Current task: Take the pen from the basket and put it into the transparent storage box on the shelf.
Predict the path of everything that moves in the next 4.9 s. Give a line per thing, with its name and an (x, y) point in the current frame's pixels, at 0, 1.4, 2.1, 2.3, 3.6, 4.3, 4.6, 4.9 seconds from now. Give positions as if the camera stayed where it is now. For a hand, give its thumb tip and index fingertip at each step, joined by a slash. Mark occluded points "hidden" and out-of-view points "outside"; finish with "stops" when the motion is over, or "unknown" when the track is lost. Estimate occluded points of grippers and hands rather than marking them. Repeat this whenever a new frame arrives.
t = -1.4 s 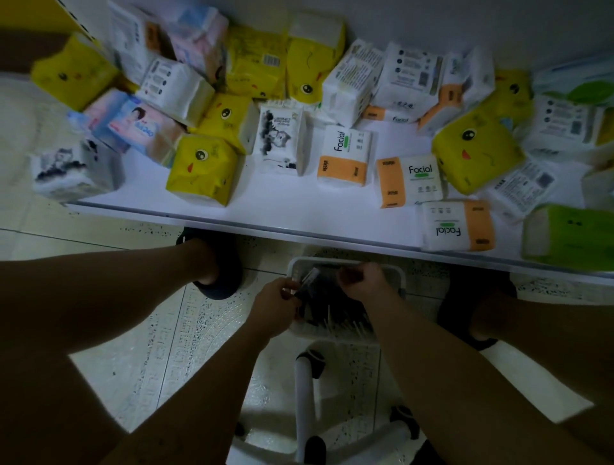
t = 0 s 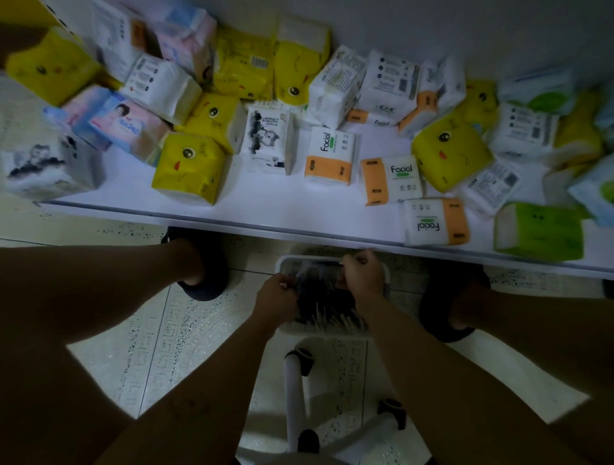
black pen with clear cap: (293, 282) (300, 309) (303, 336) (303, 336) (457, 180) hidden hidden hidden
left hand: (292, 292)/(298, 283) (298, 316)/(301, 314) (300, 347)/(302, 339) (298, 346)/(301, 336) (481, 171)/(504, 120) unknown
right hand: (345, 259)/(347, 262) (322, 378)/(324, 380) (313, 377)/(327, 355) (319, 366)/(338, 338) (487, 198)/(578, 87) unknown

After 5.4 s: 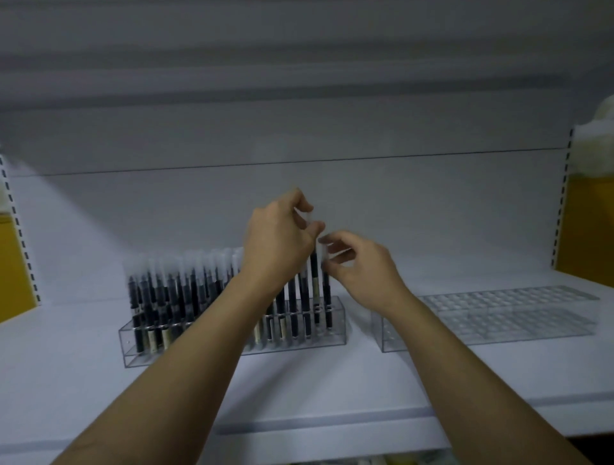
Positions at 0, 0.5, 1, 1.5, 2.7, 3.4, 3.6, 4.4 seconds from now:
black pen with clear cap: (315, 268) (315, 276) (314, 286) hidden hidden hidden hidden hidden
left hand: (323, 218)/(309, 210) (321, 219)/(313, 208) (314, 237)/(304, 224) (320, 259)/(311, 230) outside outside outside outside
right hand: (323, 258)/(319, 238) (328, 262)/(317, 235) (329, 263)/(316, 232) (329, 279)/(333, 226) outside outside outside outside

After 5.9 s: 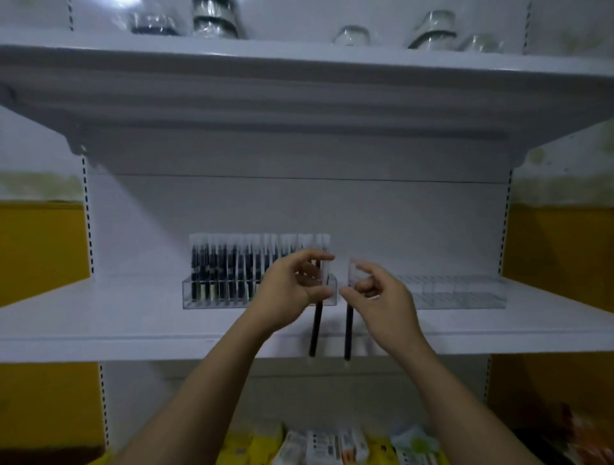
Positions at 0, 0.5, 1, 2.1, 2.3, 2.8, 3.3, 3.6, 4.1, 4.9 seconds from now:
black pen with clear cap: (319, 312) (315, 246) (319, 252) (318, 268) (318, 268) hidden hidden hidden hidden hidden
black pen with clear cap: (349, 314) (340, 242) (329, 261) (326, 267) (326, 267) hidden hidden hidden hidden hidden
left hand: (332, 288)/(335, 255) (325, 226)/(325, 203) (323, 228)/(317, 206) (313, 272)/(312, 240) (313, 315)/(306, 289) outside outside outside outside outside
right hand: (342, 286)/(349, 259) (335, 225)/(344, 202) (324, 245)/(330, 223) (329, 268)/(333, 233) (332, 313)/(333, 278) outside outside outside outside outside

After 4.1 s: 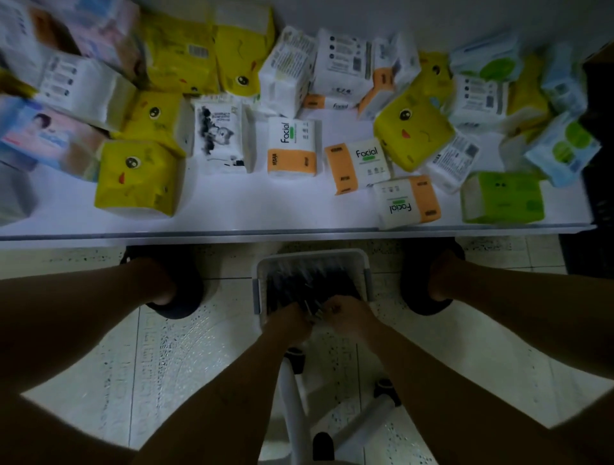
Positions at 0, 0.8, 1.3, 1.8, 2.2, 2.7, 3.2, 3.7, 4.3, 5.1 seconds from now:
black pen with clear cap: hidden (283, 290) (282, 275) (334, 271) outside hidden hidden hidden hidden hidden
black pen with clear cap: hidden hidden hidden (376, 275) outside hidden hidden hidden hidden hidden
left hand: (308, 320)/(302, 322) (282, 311)/(284, 306) (280, 279)/(289, 276) (337, 262)/(347, 273) outside unknown
right hand: (325, 314)/(323, 310) (308, 312)/(316, 300) (313, 297)/(321, 301) (370, 268)/(359, 285) outside unknown

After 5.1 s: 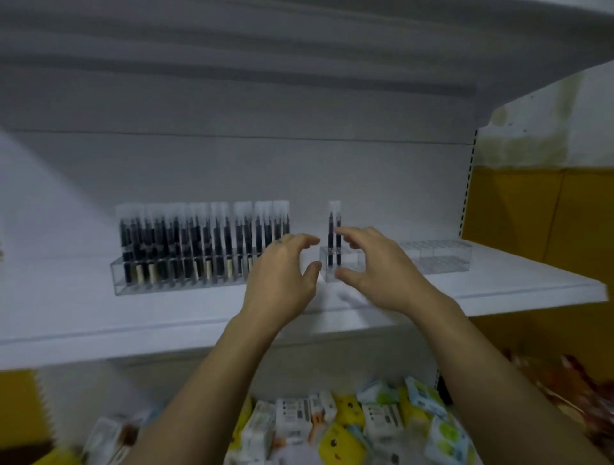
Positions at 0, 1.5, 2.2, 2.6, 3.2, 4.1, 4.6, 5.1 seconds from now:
black pen with clear cap: hidden hidden outside outside outside (379, 322) (348, 225) (331, 219)
black pen with clear cap and cream end: hidden hidden hidden outside outside (424, 310) (375, 222) (348, 216)
left hand: (320, 260)/(318, 234) outside outside outside outside (402, 297)/(388, 275) (356, 195)/(354, 171) (337, 194)/(336, 177)
right hand: (332, 268)/(332, 224) outside outside outside outside (420, 304)/(409, 312) (371, 206)/(382, 169) (346, 194)/(355, 168)

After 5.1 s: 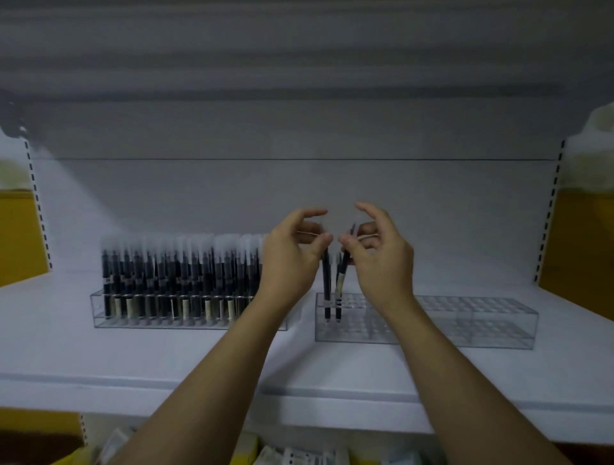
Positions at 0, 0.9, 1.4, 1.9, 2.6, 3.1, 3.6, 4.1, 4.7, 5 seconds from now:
black pen with clear cap: (326, 262) (328, 284) stops
black pen with clear cap and cream end: (344, 261) (340, 284) stops
left hand: (329, 233)/(327, 212) (322, 288)/(320, 253) outside outside outside outside outside outside outside (369, 437)/(358, 371)
right hand: (343, 233)/(355, 200) (342, 293)/(348, 232) outside outside outside outside outside outside outside (391, 427)/(376, 396)

